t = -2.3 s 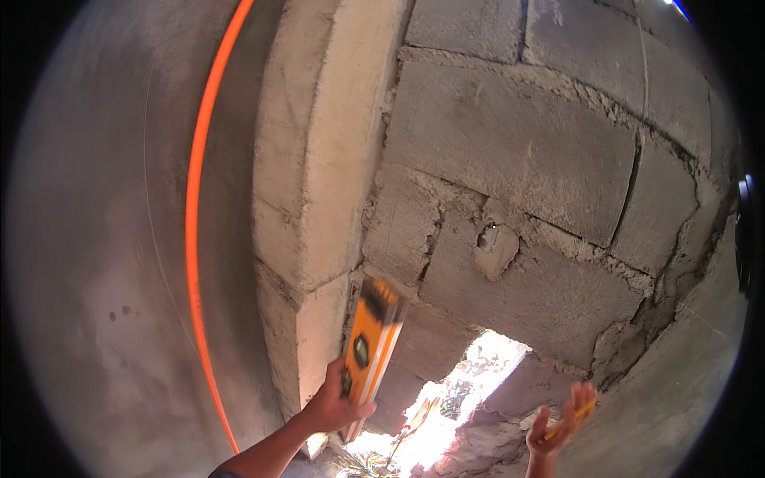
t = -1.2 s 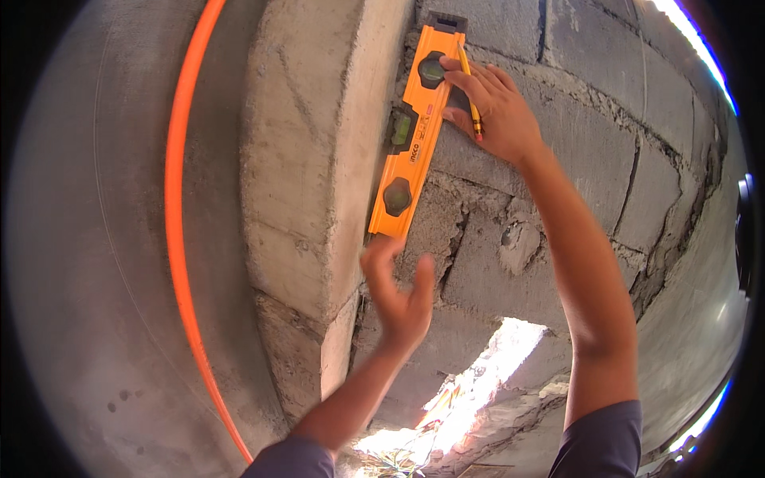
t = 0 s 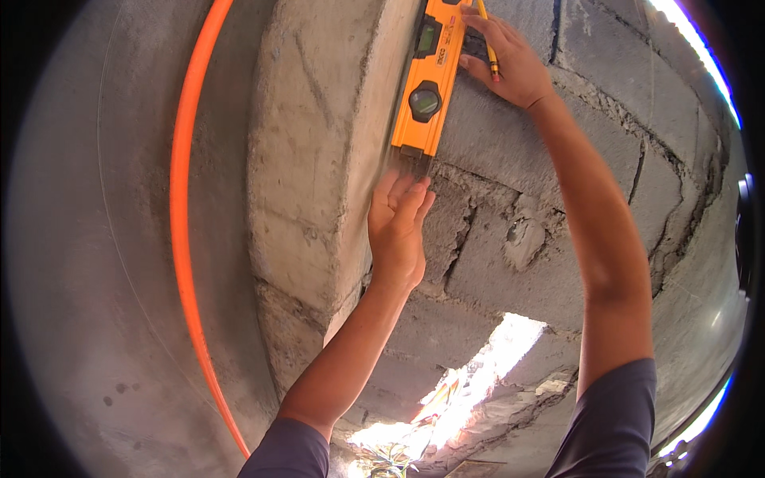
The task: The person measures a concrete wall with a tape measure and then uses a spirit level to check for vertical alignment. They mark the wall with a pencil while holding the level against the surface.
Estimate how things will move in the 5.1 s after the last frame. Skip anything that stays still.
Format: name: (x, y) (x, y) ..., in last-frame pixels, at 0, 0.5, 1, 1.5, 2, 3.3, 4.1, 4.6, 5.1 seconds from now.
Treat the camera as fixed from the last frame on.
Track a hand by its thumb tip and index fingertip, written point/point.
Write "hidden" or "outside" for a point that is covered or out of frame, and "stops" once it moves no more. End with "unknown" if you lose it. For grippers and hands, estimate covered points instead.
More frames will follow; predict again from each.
left hand: (413, 184)/(403, 165) (414, 180)/(411, 165) (415, 183)/(408, 164) (437, 218)/(404, 177) (444, 212)/(419, 171) (455, 215)/(420, 175) stops

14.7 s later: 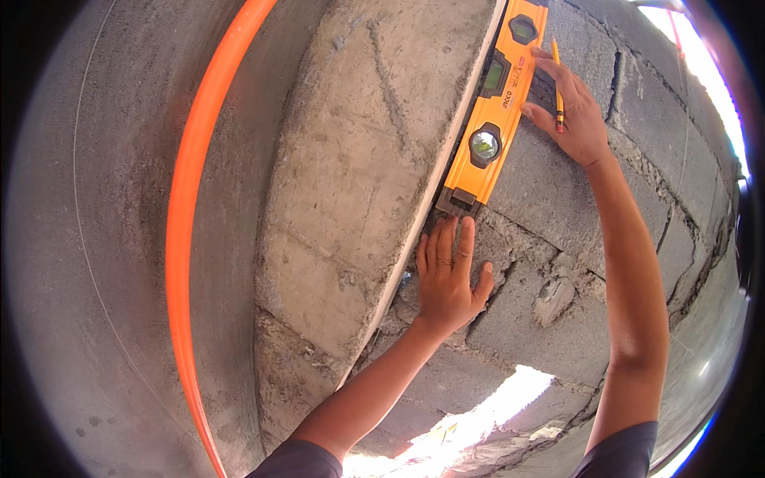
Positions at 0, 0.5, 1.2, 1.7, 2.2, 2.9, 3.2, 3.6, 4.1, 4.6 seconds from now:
yellow pencil: (558, 85) (559, 85) (559, 84) (560, 84) (559, 84) (548, 84) (548, 82) (592, 80) (572, 35) (560, 34)
left hand: (486, 264)/(467, 218) (487, 264)/(467, 218) (487, 264)/(466, 218) (487, 265)/(467, 218) (486, 265)/(467, 218) (486, 88)/(514, 44) (472, 103)/(511, 47) stops
right hand: (523, 104)/(536, 61) (524, 106)/(537, 61) (525, 104)/(538, 62) (525, 105)/(537, 60) (525, 106)/(536, 60) (516, 106)/(531, 58) (517, 106)/(531, 60) (590, 71)/(586, 58) (567, 38)/(567, 25) (565, 44)/(562, 31)

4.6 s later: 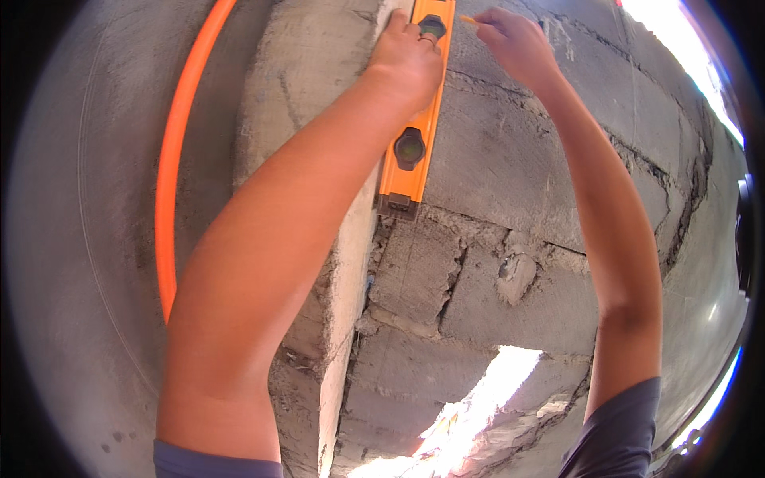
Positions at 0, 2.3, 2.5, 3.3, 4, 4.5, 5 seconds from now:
orange spirit level: (422, 88) hidden (376, 284) (350, 405) (359, 393) stops
yellow pencil: (473, 22) outside outside outside (477, 423) (449, 334) (450, 338)
right hand: (479, 30)/(477, 17) outside outside outside (395, 354)/(386, 337) (377, 349)/(380, 339) (381, 350)/(388, 344)

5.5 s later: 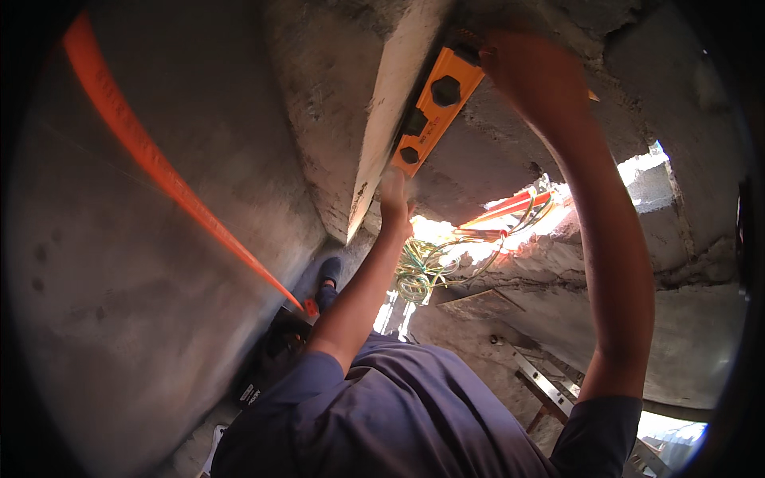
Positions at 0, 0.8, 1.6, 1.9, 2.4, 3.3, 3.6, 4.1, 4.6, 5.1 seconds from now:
yellow pencil: (592, 96) hidden hidden hidden hidden hidden hidden hidden hidden (470, 221)
left hand: (402, 172)/(393, 175) (408, 157)/(404, 160) (408, 158)/(410, 160) (409, 157)/(412, 159) (410, 156)/(412, 160) (409, 157)/(406, 167) (416, 157)/(416, 158) (428, 135)/(423, 144) (430, 135)/(422, 147) (428, 139)/(420, 155)
right hand: (488, 53)/(494, 49) (496, 54)/(504, 54) (492, 54)/(510, 43) (498, 53)/(517, 45) (496, 51)/(517, 46) (499, 54)/(514, 44) (498, 53)/(519, 49) (498, 55)/(519, 51) (526, 185)/(517, 184) (459, 250)/(458, 236)

